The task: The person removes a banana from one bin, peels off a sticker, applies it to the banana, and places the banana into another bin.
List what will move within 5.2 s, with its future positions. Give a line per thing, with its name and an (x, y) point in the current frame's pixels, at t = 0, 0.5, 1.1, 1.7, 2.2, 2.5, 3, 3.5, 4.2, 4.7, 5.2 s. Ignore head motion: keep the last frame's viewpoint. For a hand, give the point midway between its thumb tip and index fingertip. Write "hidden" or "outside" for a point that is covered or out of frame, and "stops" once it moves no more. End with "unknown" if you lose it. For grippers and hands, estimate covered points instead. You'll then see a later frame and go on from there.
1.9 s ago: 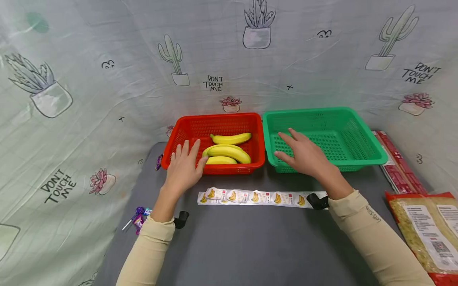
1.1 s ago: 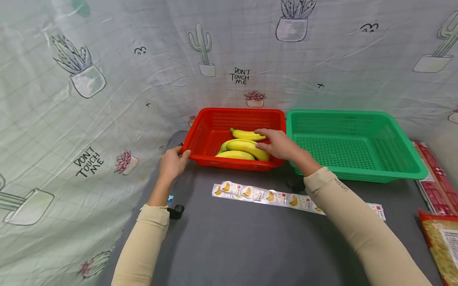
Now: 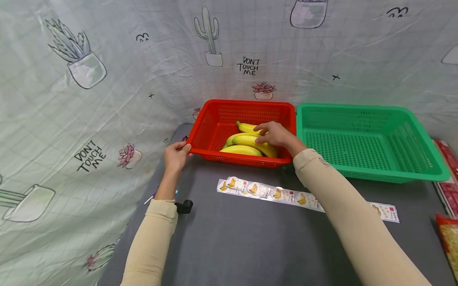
yellow banana: (256, 141) (256, 141) (255, 140) (259, 127) (271, 125) (278, 139) (294, 189) (295, 223) stops
left hand: (187, 144) (187, 144) (187, 144) (187, 143) (188, 143) (188, 144) (188, 144) (188, 143) (188, 144) (197, 157) (232, 178)
right hand: (254, 136) (254, 138) (253, 136) (256, 124) (271, 122) (276, 136) (289, 184) (288, 217) stops

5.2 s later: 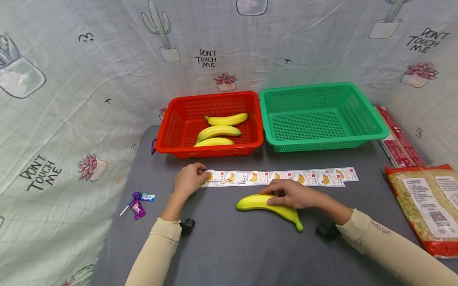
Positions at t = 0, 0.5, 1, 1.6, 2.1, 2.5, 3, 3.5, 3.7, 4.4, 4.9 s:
banana label sticker: (215, 176) (215, 176) (215, 174) (219, 171) (229, 169) (231, 170) (231, 171) (231, 171) (230, 171) (228, 168) (248, 159)
left hand: (205, 171) (207, 173) (207, 172) (210, 169) (220, 166) (223, 166) (222, 164) (221, 166) (220, 166) (217, 167) (209, 169)
right hand: (262, 199) (263, 198) (263, 198) (260, 177) (231, 157) (224, 165) (224, 165) (223, 166) (223, 166) (227, 163) (247, 154)

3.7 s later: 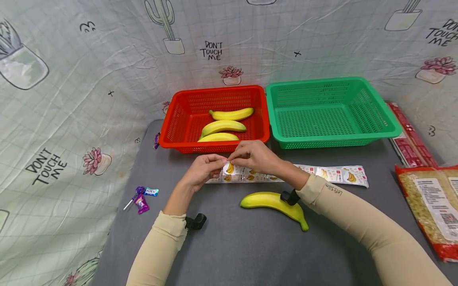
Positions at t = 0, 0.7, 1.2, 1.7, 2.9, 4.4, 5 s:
banana label sticker: (235, 168) (234, 165) (254, 156) (264, 158) (267, 160) (272, 163) (279, 167)
left hand: (225, 162) (222, 163) (213, 165) (209, 170) (239, 156) (260, 159) (268, 168)
right hand: (228, 163) (232, 160) (253, 151) (265, 152) (267, 155) (284, 165) (289, 173)

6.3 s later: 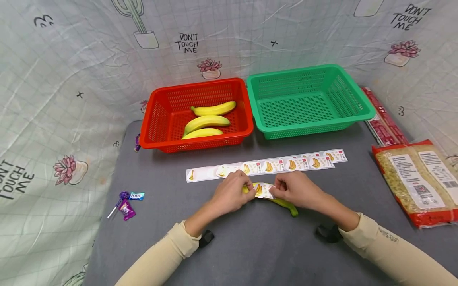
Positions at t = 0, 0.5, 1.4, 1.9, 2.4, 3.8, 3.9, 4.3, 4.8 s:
right hand: (273, 193) (273, 192) (273, 191) (266, 189) (268, 191) (365, 90) (374, 94) (369, 111) (371, 111)

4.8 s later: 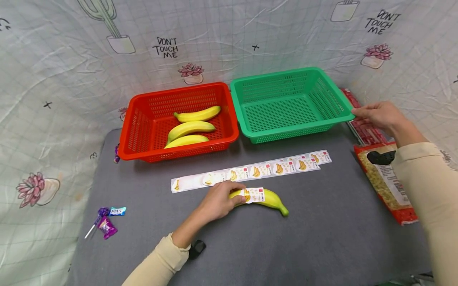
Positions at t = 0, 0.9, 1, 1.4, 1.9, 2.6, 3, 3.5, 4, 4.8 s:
yellow banana: (258, 196) (282, 116) (286, 109) (296, 113) (294, 124) (292, 124) stops
banana label sticker: (254, 195) (277, 116) (281, 108) (292, 112) (293, 123) (291, 123) stops
left hand: (245, 194) (266, 118) (272, 110) (285, 111) (284, 124) (283, 119) (214, 95) (111, 143) (118, 146) (116, 146)
right hand: (351, 112) (349, 112) (349, 112) (352, 112) (351, 113) (350, 115) (348, 115) (353, 114) (353, 114) (252, 98)

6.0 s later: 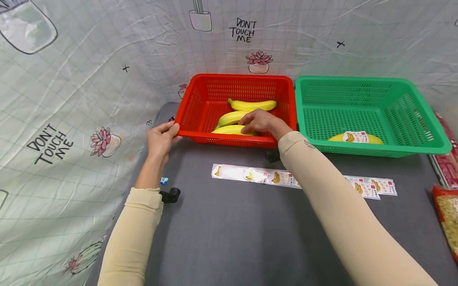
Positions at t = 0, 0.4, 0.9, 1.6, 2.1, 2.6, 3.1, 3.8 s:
yellow banana: (235, 130) (236, 129) (233, 120) (273, 136) (295, 192) (297, 200) stops
left hand: (176, 123) (176, 122) (176, 123) (177, 123) (177, 123) (177, 123) (178, 126) (246, 168)
right hand: (239, 127) (239, 126) (241, 117) (288, 136) (307, 193) (308, 203) stops

